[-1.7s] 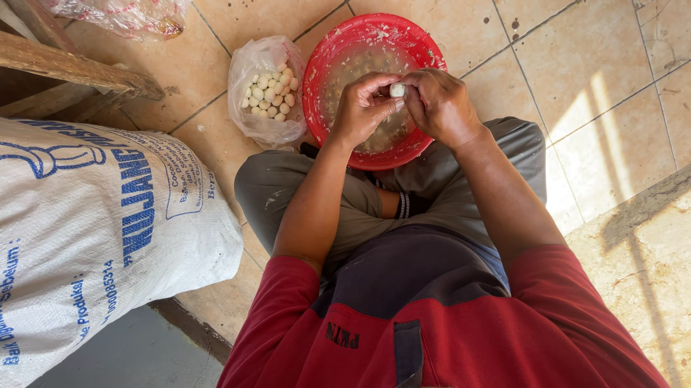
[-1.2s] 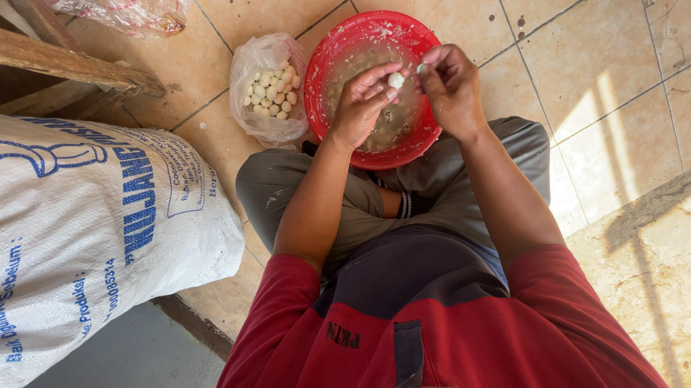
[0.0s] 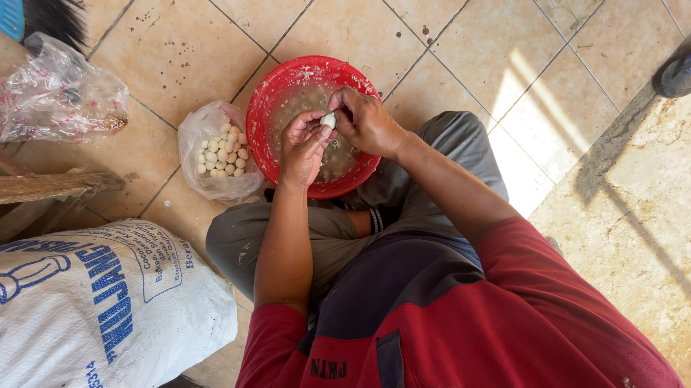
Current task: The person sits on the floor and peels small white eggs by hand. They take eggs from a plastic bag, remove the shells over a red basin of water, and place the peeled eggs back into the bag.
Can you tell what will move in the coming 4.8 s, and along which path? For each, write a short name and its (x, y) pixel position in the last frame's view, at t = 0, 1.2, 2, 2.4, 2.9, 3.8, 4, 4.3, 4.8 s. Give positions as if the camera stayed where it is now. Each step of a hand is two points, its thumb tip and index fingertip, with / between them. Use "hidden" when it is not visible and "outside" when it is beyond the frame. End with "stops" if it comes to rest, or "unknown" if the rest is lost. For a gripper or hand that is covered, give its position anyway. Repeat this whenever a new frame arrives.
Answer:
small quail egg: (328, 121) (335, 133) (336, 140) (334, 143) (335, 146) stops
left hand: (326, 129)/(322, 114) (328, 135)/(329, 119) (332, 143)/(332, 131) (333, 144)/(329, 130) (329, 148)/(332, 131) (338, 144)/(337, 134) stops
right hand: (338, 116)/(336, 109) (344, 126)/(340, 122) (349, 130)/(348, 127) (343, 142)/(343, 139) (350, 128)/(345, 128) (354, 140)/(346, 133) (353, 144)/(347, 133) (351, 144)/(347, 132) (345, 150)/(348, 135)

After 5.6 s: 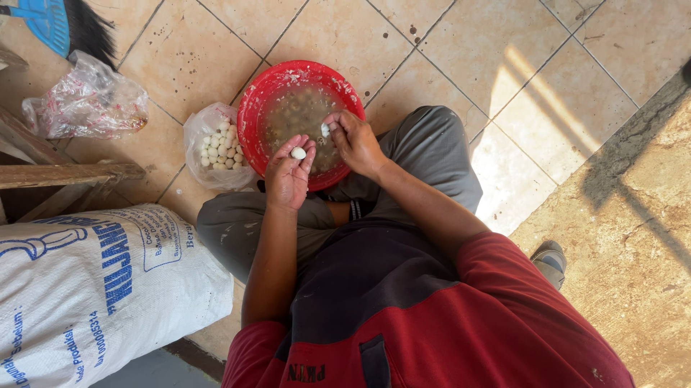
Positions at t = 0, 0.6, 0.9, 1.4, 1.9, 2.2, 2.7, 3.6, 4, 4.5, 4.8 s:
small quail egg: (298, 153) (291, 148) (215, 153) hidden hidden hidden hidden hidden hidden hidden hidden
small quail egg: hidden hidden hidden hidden hidden (297, 153) (317, 152) (308, 145) stops
left hand: (296, 157)/(300, 136) (297, 154)/(291, 134) (223, 148)/(212, 142) (305, 150)/(302, 126) (302, 151)/(300, 135) (298, 151)/(296, 142) (312, 152)/(314, 141) (305, 151)/(306, 139) stops
right hand: (331, 125)/(328, 123) (332, 139)/(323, 132) (334, 119)/(327, 103) (327, 144)/(322, 135) (318, 183)/(320, 179) (313, 176)/(308, 162) (318, 150)/(312, 146) (317, 151)/(309, 143) (318, 149)/(312, 145) (318, 149)/(318, 142) (319, 148)/(322, 139)

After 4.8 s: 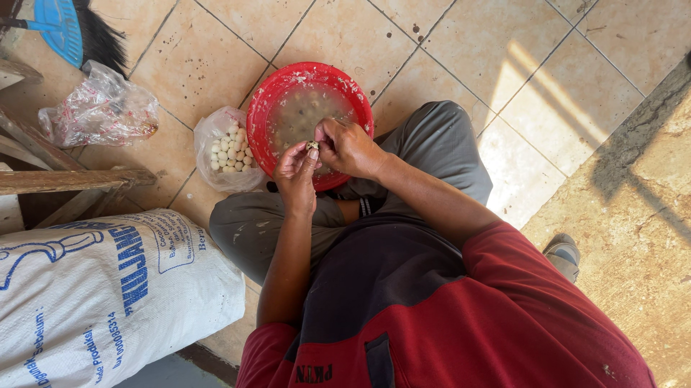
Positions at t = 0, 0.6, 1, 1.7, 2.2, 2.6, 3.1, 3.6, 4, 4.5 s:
left hand: (313, 152)/(307, 142) (300, 150)/(304, 136) (314, 153)/(311, 142) (316, 153)/(313, 140) (307, 152)/(304, 135) (315, 152)/(304, 140) (319, 156)/(309, 145) (301, 154)/(299, 139) (299, 154)/(299, 142) (309, 155)/(303, 141)
right hand: (320, 146)/(323, 137) (319, 142)/(316, 133) (323, 148)/(317, 143) (321, 146)/(319, 136) (329, 131)/(326, 125) (314, 143)/(311, 138) (319, 143)/(318, 134) (328, 138)/(321, 132) (332, 133)/(325, 129) (316, 143)/(308, 140)

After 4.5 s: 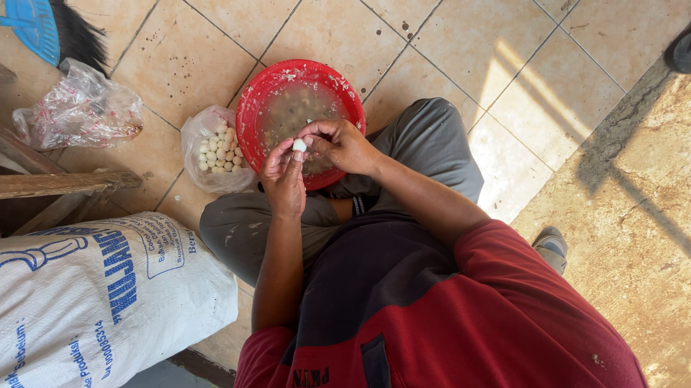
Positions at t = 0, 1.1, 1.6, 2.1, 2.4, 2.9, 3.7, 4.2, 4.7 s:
small quail egg: (299, 145) (305, 144) (299, 150) (298, 148) (301, 147) (308, 151) (306, 154) (244, 153) (206, 154)
left hand: (298, 154)/(292, 140) (308, 153)/(298, 140) (293, 153)/(293, 143) (289, 153)/(292, 140) (292, 150)/(296, 137) (301, 150)/(309, 140) (314, 158)/(304, 142) (255, 155)/(240, 142) (220, 151)/(198, 143)
right hand: (306, 142)/(297, 139) (312, 131)/(307, 125) (319, 120)/(318, 117) (307, 155)/(300, 140) (312, 148)/(306, 140) (313, 153)/(308, 143) (332, 133)/(319, 128) (432, 272)/(446, 252) (415, 308)/(431, 258)

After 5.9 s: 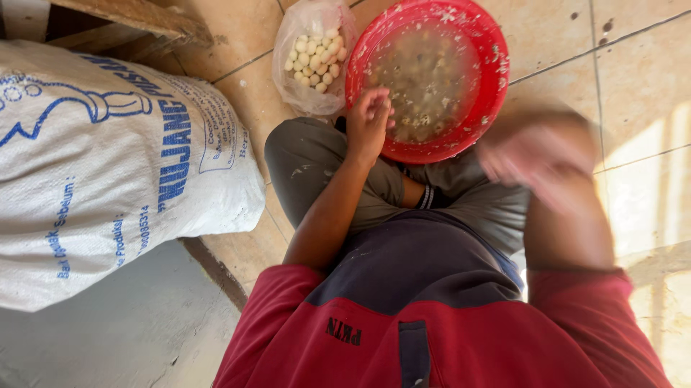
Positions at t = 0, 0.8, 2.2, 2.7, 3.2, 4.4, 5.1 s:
left hand: (388, 103)/(389, 94) (391, 109)/(397, 93) (404, 47)/(404, 33) (389, 56)/(378, 36) (354, 69)/(344, 49) (399, 70)/(399, 49) (411, 69)/(411, 49)
right hand: (487, 145)/(480, 142) (434, 115)/(432, 101) (392, 152)/(389, 142) (381, 157)/(377, 147) (405, 134)/(410, 121) (381, 153)/(376, 141) (371, 155)/(369, 141)

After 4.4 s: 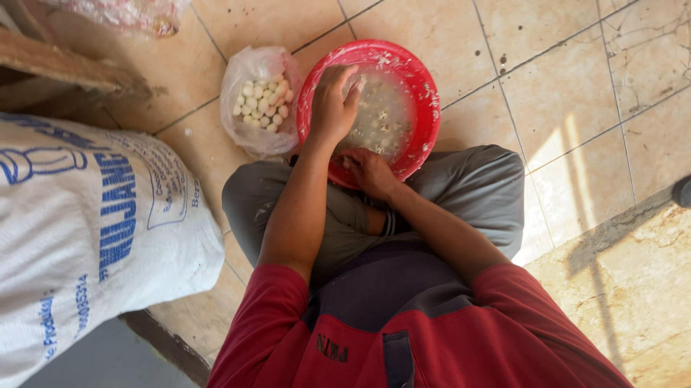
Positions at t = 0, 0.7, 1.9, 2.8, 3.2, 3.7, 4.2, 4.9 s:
left hand: (358, 86)/(356, 67) (369, 85)/(367, 67) (371, 95)/(368, 83) (393, 114)/(394, 94) (382, 107)/(396, 90) (389, 119)/(392, 99) (384, 110)/(394, 92) (394, 118)/(399, 99)
right hand: (348, 167)/(342, 155) (339, 170)/(335, 157) (369, 145)/(369, 136) (400, 102)/(407, 95) (410, 103)/(411, 97) (402, 112)/(405, 105) (421, 108)/(417, 103) (411, 106)/(412, 100)

